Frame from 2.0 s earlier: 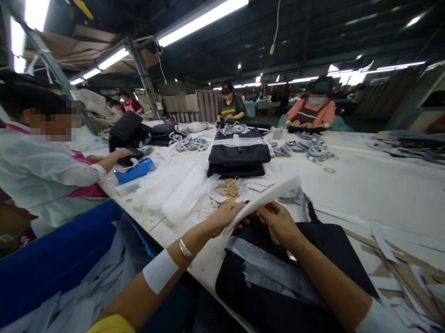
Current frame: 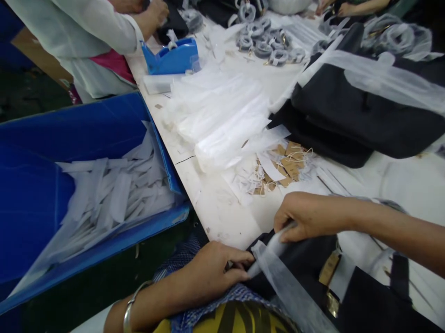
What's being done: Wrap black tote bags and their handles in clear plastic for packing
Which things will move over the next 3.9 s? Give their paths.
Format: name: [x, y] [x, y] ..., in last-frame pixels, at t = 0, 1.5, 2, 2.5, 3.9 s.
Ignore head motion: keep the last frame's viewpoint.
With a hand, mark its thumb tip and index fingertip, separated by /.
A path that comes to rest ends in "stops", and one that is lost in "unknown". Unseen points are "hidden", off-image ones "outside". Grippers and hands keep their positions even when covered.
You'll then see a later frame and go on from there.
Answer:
black tote bag with gold clasp and tag: [337, 290] [331, 294] [326, 290] [327, 298] outside
white foam strip: [273, 248] [264, 262] [265, 267] [269, 270] hidden
left hand: [250, 277]/[259, 280] [218, 255]/[232, 263] [249, 258]/[245, 257] [258, 251]/[259, 247] [289, 251]/[276, 216]
right hand: [285, 239]/[283, 242] [300, 257]/[295, 257] [308, 255]/[292, 259] [301, 255]/[290, 258] outside

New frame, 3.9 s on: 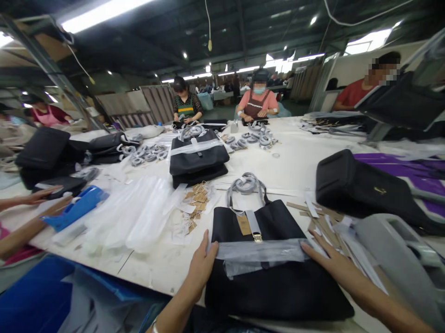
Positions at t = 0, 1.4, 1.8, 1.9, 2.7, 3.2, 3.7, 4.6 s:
black tote bag with gold clasp and tag: [268, 259] [191, 150] stops
plain black tote bag: [369, 191] [369, 191] [369, 191] [361, 191] [343, 127] [256, 162] [267, 174] [263, 237]
right hand: [307, 243]/[307, 227] [215, 141]/[220, 136] [296, 157]/[304, 141] [321, 165]/[339, 150] [390, 109]/[395, 101] [298, 158]/[296, 144] [248, 275]/[238, 251] [323, 290]/[314, 262]

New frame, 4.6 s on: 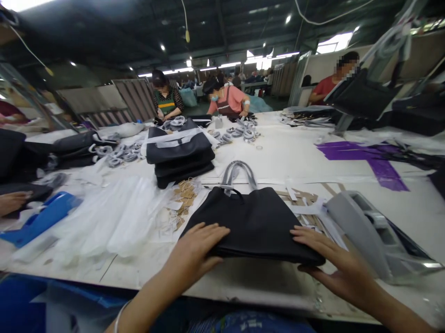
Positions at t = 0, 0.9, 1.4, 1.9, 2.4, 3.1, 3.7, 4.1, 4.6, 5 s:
plain black tote bag: [250, 225] [247, 226] [252, 236] [255, 240] [250, 235] [255, 242] [257, 238] [254, 230] stops
left hand: [222, 256]/[231, 233] [199, 238]/[196, 231] [202, 230]/[201, 232] [217, 291]/[206, 269] [180, 242]/[190, 234] [217, 216]/[217, 217] [212, 230]/[214, 225] [195, 249]/[205, 263] [199, 267]/[201, 247] [197, 280]/[204, 251]
right hand: [302, 262]/[294, 238] [293, 235]/[293, 221] [291, 226]/[292, 223] [244, 222]/[229, 214] [208, 218]/[205, 222] [206, 219]/[205, 220] [208, 220]/[211, 212] [196, 242]/[199, 243] [193, 222]/[204, 223] [196, 218]/[202, 224]

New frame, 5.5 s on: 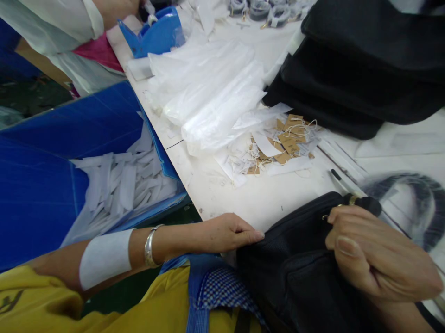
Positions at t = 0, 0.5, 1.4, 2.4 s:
plain black tote bag: [313, 273] [319, 275] [334, 299] [301, 283]
left hand: [268, 236]/[254, 256] [265, 232]/[264, 234] [245, 304]/[238, 266] [241, 267]/[232, 264]
right hand: [334, 238]/[343, 265] [321, 239]/[333, 264] [236, 232]/[234, 226] [238, 244]/[234, 241]

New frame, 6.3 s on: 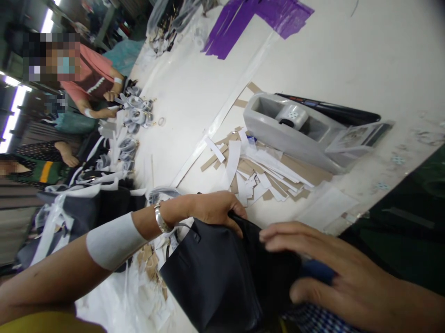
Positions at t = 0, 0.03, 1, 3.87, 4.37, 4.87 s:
plain black tote bag: [222, 273] [222, 273] [213, 270] [196, 247] stops
left hand: [245, 240]/[247, 235] [245, 239]/[246, 232] [252, 222]/[255, 219] [207, 268]/[202, 254] unknown
right hand: [296, 308]/[269, 265] [291, 297]/[266, 250] [271, 286]/[265, 269] outside outside unknown

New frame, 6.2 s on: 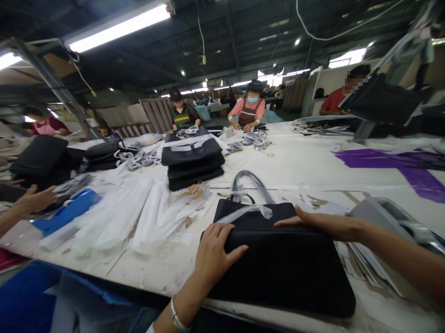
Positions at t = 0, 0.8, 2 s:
plain black tote bag: [275, 257] [270, 258] [257, 253]
clear plastic strip: [240, 214] [186, 213] [170, 271]
left hand: [244, 245]/[236, 228] [196, 226]/[195, 231] [254, 258]/[261, 240]
right hand: [291, 213]/[276, 227] [293, 248]/[281, 238] [317, 254]/[313, 233]

